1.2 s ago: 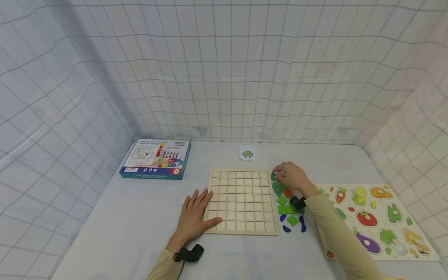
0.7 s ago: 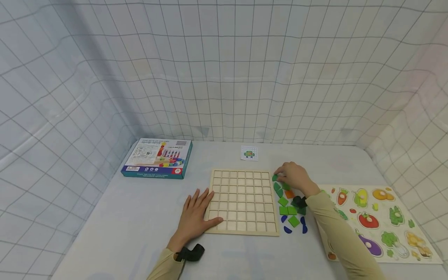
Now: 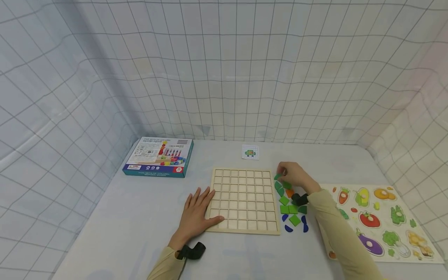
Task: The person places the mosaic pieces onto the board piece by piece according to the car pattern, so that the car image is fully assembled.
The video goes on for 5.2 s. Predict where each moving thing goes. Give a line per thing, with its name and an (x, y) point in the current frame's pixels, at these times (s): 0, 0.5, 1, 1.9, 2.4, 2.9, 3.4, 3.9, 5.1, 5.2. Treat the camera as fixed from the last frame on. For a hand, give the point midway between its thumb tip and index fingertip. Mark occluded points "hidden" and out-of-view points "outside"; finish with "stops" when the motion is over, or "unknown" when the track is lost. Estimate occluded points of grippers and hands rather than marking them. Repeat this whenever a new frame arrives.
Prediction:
dark green quarter-circle piece: (278, 177) (259, 176) (238, 185) (233, 189) stops
right hand: (271, 177) (253, 176) (233, 184) (228, 187) (230, 187) (251, 184) (282, 184) stops

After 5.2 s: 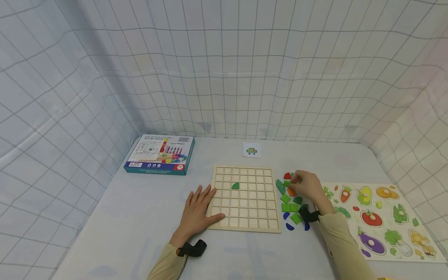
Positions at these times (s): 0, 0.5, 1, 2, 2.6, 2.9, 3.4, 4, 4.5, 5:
light green square piece: (288, 183) (272, 181) (247, 186) stops
right hand: (283, 184) (266, 181) (242, 185) (238, 185) (246, 184) (268, 179) (287, 177) (289, 178) (290, 175) (277, 173)

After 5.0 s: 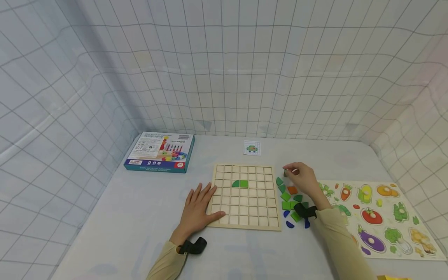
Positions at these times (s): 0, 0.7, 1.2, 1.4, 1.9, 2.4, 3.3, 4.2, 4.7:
dark green quarter-circle piece: (286, 172) (255, 183) stops
right hand: (278, 171) (247, 183) (244, 182) (244, 183) (244, 185) (246, 185) (277, 181) (272, 180) (272, 180)

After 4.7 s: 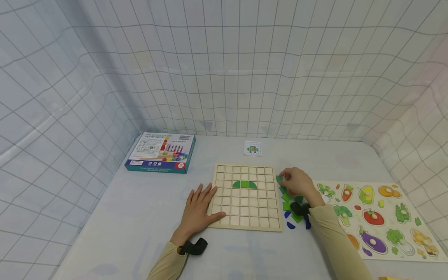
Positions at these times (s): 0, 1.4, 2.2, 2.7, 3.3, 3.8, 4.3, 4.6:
dark green quarter-circle piece: (280, 179) (270, 179) (233, 189) (226, 192) stops
right hand: (273, 180) (261, 181) (228, 191) (220, 191) (220, 190) (222, 191) (243, 188) (266, 190)

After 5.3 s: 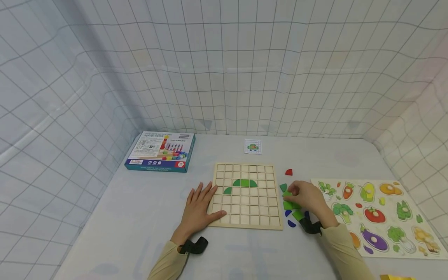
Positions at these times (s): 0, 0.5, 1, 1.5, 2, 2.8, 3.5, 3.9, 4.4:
light green square piece: (288, 195) (289, 194) (280, 191) (247, 191) (236, 190) stops
right hand: (279, 196) (280, 195) (271, 192) (241, 192) (230, 190) (230, 189) (231, 190) (241, 188) (271, 181)

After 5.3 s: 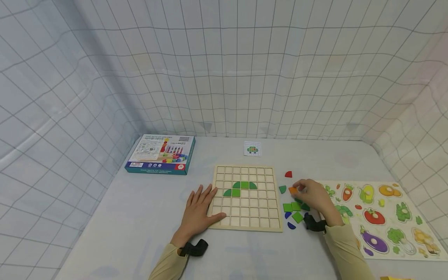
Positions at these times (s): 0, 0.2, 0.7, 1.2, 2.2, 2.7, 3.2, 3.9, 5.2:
orange square piece: (293, 191) (294, 190) (295, 191) (295, 191) (254, 191) (245, 192) stops
right hand: (285, 191) (286, 191) (287, 192) (287, 193) (246, 192) (238, 192) (239, 192) (243, 192) (282, 177)

